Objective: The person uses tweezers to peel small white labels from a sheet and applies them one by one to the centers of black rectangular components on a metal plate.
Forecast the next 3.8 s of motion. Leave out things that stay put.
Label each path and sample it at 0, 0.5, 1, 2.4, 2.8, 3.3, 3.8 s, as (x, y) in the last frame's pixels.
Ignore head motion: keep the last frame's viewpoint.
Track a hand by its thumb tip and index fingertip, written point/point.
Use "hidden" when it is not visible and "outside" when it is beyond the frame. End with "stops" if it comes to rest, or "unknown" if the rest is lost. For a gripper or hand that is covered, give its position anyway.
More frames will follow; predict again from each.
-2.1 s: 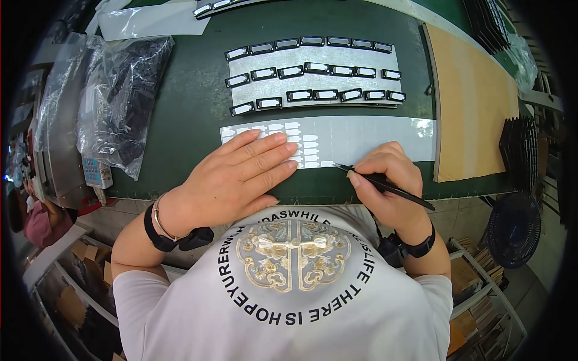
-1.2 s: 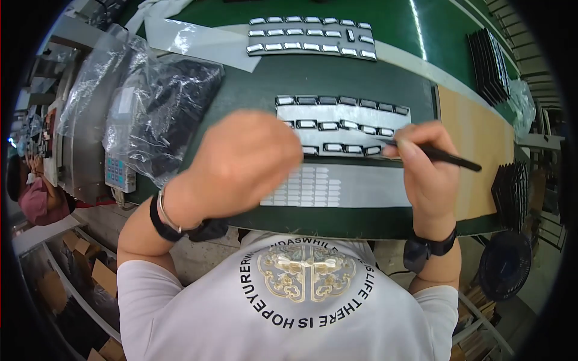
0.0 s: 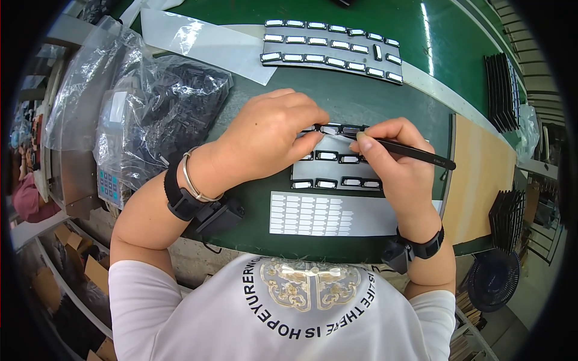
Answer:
black tweezers: (402, 150) (401, 151) hidden (431, 197) (389, 233) stops

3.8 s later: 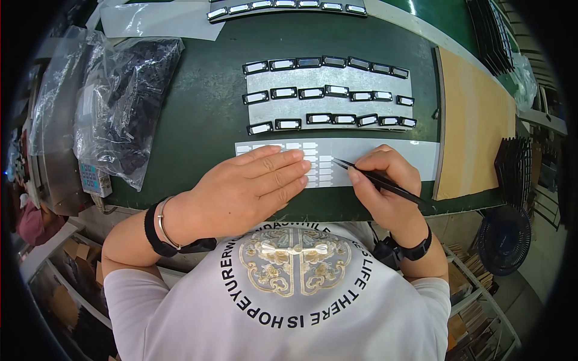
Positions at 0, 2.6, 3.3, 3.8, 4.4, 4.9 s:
black tweezers: (383, 182) (395, 78) (391, 76) (430, 127) (382, 187) (380, 186)
small white label: (326, 159) (309, 61) stops
left hand: (280, 198)/(300, 180) (290, 75)/(297, 60) (290, 73)/(295, 59) (288, 77)/(293, 60) (278, 211)/(295, 179) (276, 211)/(295, 176)
right hand: (352, 174)/(360, 170) (342, 69)/(348, 68) (336, 68)/(343, 66) (374, 119)/(385, 108) (353, 179)/(361, 176) (349, 178)/(357, 174)

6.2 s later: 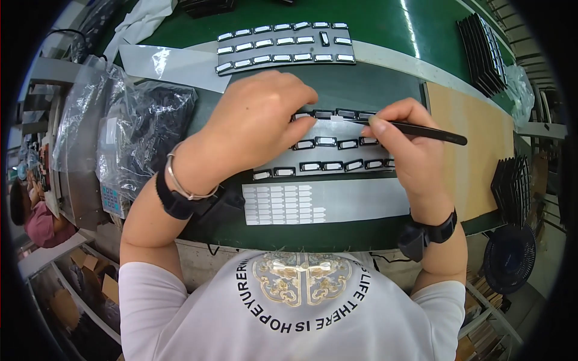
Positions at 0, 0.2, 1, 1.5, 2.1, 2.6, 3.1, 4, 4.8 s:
black tweezers: (412, 130) (402, 129) (397, 131) (394, 131) (392, 129) (391, 127) (421, 153) (370, 221) (373, 219)
small white label: (337, 118) (330, 113) (324, 114) (324, 113) (324, 114) (326, 111) (323, 115) stops
right hand: (375, 128)/(380, 121) (360, 122)/(365, 119) (355, 124)/(359, 119) (352, 124)/(356, 119) (349, 122)/(354, 118) (347, 119)/(353, 114) (380, 144)/(389, 135) (343, 216)/(348, 212) (344, 214)/(349, 208)

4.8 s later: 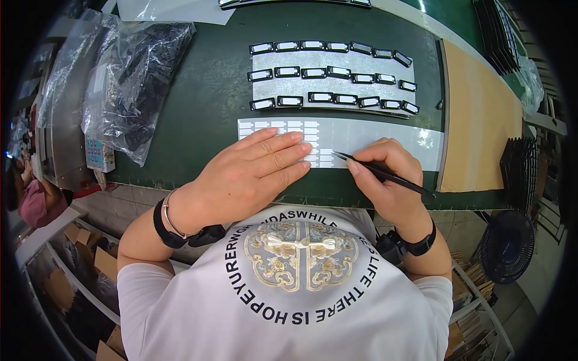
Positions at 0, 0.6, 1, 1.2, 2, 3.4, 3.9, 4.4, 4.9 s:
black tweezers: (385, 174) (384, 174) (396, 185) (452, 167) (436, 81) (427, 81) stops
small white label: (326, 152) (327, 153) (336, 157) (395, 136) (369, 50) (361, 51) stops
right hand: (352, 166)/(359, 159) (352, 166)/(358, 160) (365, 175)/(376, 169) (421, 162)/(431, 151) (402, 71)/(404, 67) (389, 71)/(392, 66) (387, 70)/(391, 65) (384, 68)/(388, 65) (390, 68)/(394, 63)

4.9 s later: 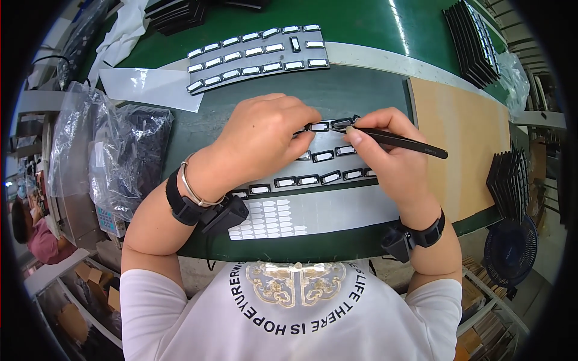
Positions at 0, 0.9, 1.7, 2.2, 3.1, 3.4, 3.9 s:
black tweezers: (390, 139) (395, 235) (354, 237) (354, 237) (448, 159) (419, 125) (413, 131)
small white label: (299, 227) (299, 227) (299, 227) (299, 227) (385, 148) (357, 119) (350, 127)
left hand: (306, 134)/(313, 120) (283, 217)/(296, 198) (262, 251)/(280, 231) (262, 252)/(279, 232) (262, 229)/(275, 213) (319, 136)/(324, 116) (326, 132)/(332, 119)
right hand: (350, 136)/(355, 127) (370, 229)/(378, 218) (326, 232)/(330, 228) (328, 232)/(332, 227) (424, 153)/(424, 147) (397, 118)/(394, 114) (383, 127)/(384, 124)

